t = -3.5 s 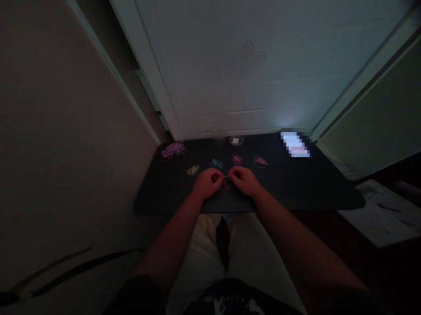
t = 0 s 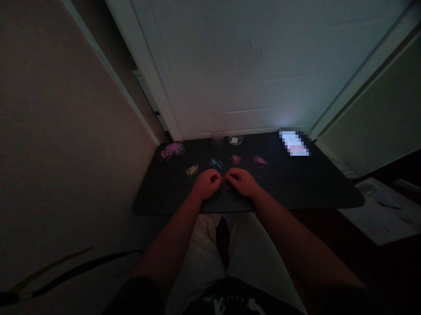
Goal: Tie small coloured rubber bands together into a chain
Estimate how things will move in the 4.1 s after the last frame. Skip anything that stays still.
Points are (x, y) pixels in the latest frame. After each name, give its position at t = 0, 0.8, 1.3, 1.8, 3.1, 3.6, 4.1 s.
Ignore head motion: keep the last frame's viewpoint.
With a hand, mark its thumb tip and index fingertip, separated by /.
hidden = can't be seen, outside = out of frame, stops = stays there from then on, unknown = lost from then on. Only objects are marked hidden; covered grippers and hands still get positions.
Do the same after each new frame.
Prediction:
small yellow band: hidden hidden (221, 175) (222, 175) (192, 167) hidden hidden
left hand: (219, 180)/(219, 183) (224, 178)/(223, 181) (222, 175)/(220, 178) (222, 176)/(220, 178) (189, 168)/(190, 163) (186, 170)/(190, 163) (203, 177)/(209, 175)

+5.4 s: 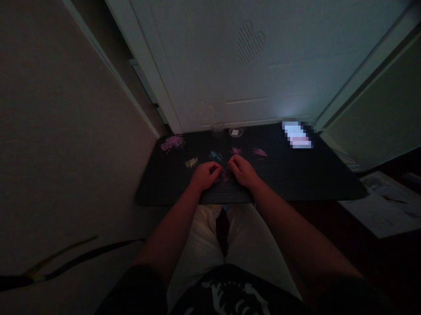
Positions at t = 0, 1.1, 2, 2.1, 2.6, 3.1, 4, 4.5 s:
right hand: (229, 163)/(230, 167) (226, 169)/(226, 171) stops

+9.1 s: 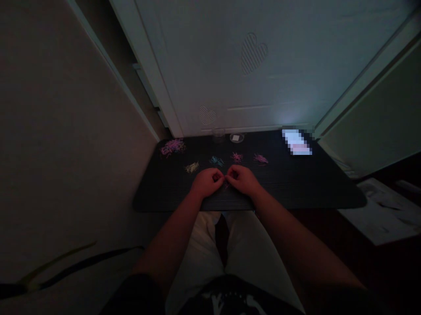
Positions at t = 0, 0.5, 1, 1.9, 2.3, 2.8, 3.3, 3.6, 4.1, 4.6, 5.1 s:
small pink band: hidden hidden hidden hidden hidden hidden hidden (228, 173) (229, 173) (240, 162) (243, 158)
right hand: (228, 178)/(229, 178) (227, 178)/(229, 178) (228, 178)/(229, 178) (227, 177)/(229, 178) (227, 177)/(229, 178) (227, 178)/(229, 179) (228, 175)/(230, 177) (229, 173)/(230, 175) (231, 174)/(229, 173) (240, 164)/(239, 166) (245, 160)/(243, 160)

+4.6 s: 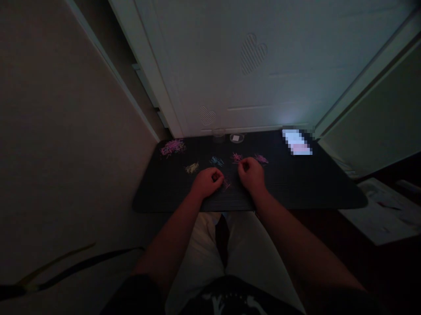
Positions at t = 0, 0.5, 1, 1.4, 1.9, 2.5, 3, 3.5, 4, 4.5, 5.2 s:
right hand: (240, 164)/(239, 166) (245, 160)/(243, 160) (231, 176)/(227, 175) (230, 174)/(229, 175) (230, 176)/(228, 177) (231, 176)/(230, 177) (230, 181)/(226, 174) (229, 178)/(227, 178) (228, 178)/(225, 180) (228, 178)/(225, 180) (229, 177)/(224, 176)

